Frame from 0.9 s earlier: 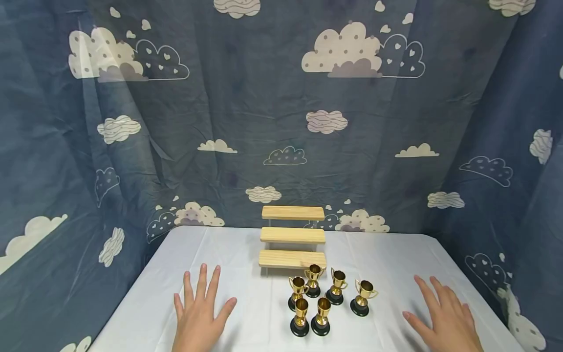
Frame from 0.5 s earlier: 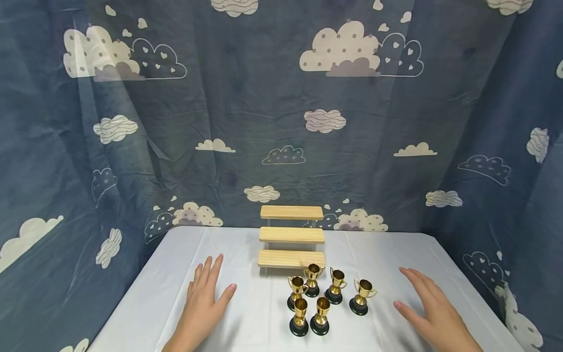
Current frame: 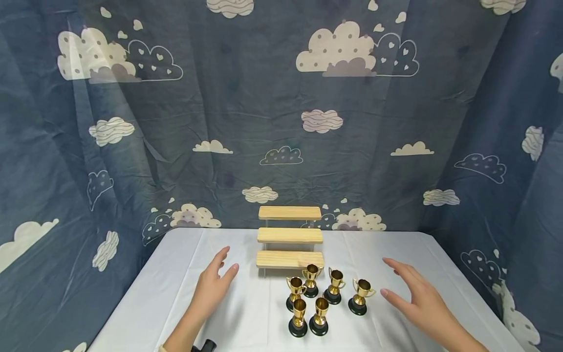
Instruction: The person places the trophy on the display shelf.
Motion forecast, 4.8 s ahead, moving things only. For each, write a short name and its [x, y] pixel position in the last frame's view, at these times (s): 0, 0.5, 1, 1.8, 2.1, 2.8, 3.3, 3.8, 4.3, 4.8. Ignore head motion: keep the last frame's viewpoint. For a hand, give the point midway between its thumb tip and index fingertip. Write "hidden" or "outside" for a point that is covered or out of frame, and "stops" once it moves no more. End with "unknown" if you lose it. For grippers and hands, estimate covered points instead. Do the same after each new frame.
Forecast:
small gold trophy with black base: [360, 297] [360, 297] [360, 297] [360, 297] [360, 296] [361, 295] [361, 283] [356, 266] [348, 256] [337, 245]
left hand: [243, 253] [255, 246] [265, 253] [269, 258] stops
right hand: [386, 271] [372, 272] [368, 277] [367, 281] [367, 282] [369, 278] [369, 269] [364, 252] [357, 243] [346, 232]

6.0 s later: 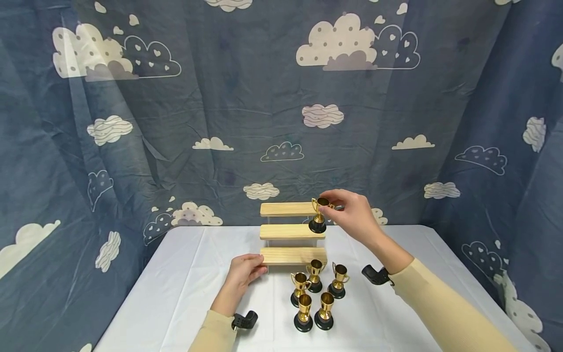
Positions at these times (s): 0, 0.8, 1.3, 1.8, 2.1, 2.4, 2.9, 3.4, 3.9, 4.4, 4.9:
small gold trophy with black base: [319, 216] [305, 205] [298, 199] [291, 194] [289, 193] [288, 193] [288, 192] [290, 194] stops
right hand: [326, 203] [312, 191] [304, 185] [297, 181] [294, 180] [292, 180] [292, 180] [295, 181] stops

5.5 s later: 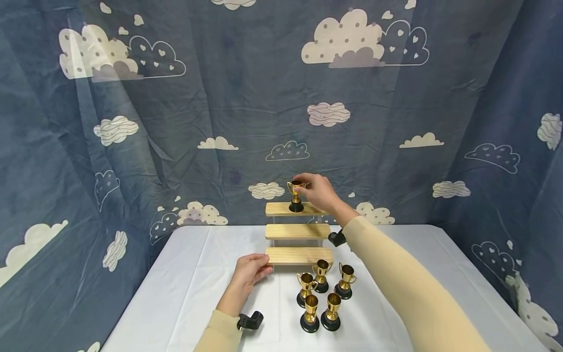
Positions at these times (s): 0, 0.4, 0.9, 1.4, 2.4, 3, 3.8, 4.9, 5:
right hand: [302, 183] [308, 173] [318, 170] [331, 180] [342, 217] [348, 243] [350, 263] [350, 270] [350, 270]

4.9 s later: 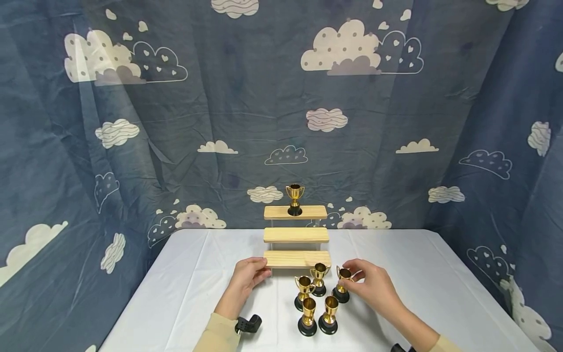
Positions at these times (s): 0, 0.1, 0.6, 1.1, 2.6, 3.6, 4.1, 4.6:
small gold trophy with black base: [342, 286] [343, 285] [342, 285] [343, 284] [348, 271] [343, 258] [339, 254] [331, 248]
right hand: [348, 273] [347, 273] [347, 273] [349, 271] [355, 258] [351, 245] [347, 241] [339, 236]

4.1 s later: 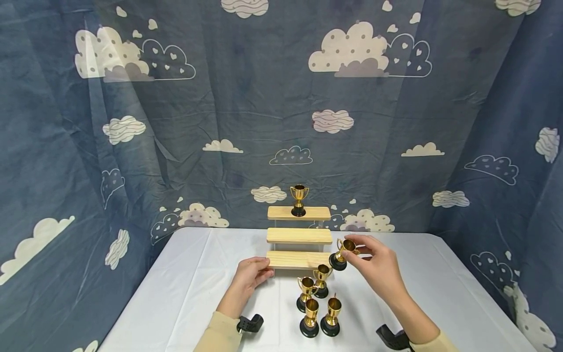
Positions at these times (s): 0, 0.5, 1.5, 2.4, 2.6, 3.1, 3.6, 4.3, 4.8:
small gold trophy with black base: [343, 255] [336, 250] [318, 239] [299, 220] [296, 217] [288, 215] [284, 221] stops
right hand: [351, 243] [344, 238] [325, 230] [305, 209] [301, 205] [293, 202] [288, 207] stops

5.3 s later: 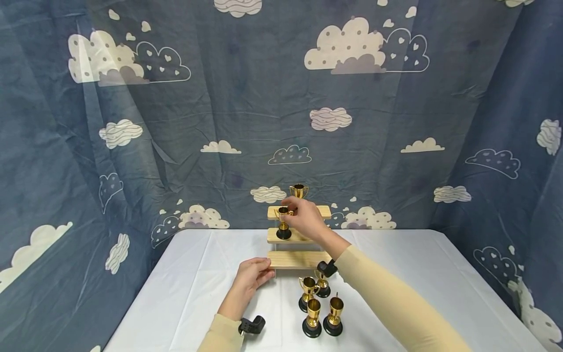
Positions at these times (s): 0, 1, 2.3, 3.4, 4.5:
right hand: [289, 209] [305, 203] [327, 235] [332, 260] [328, 269]

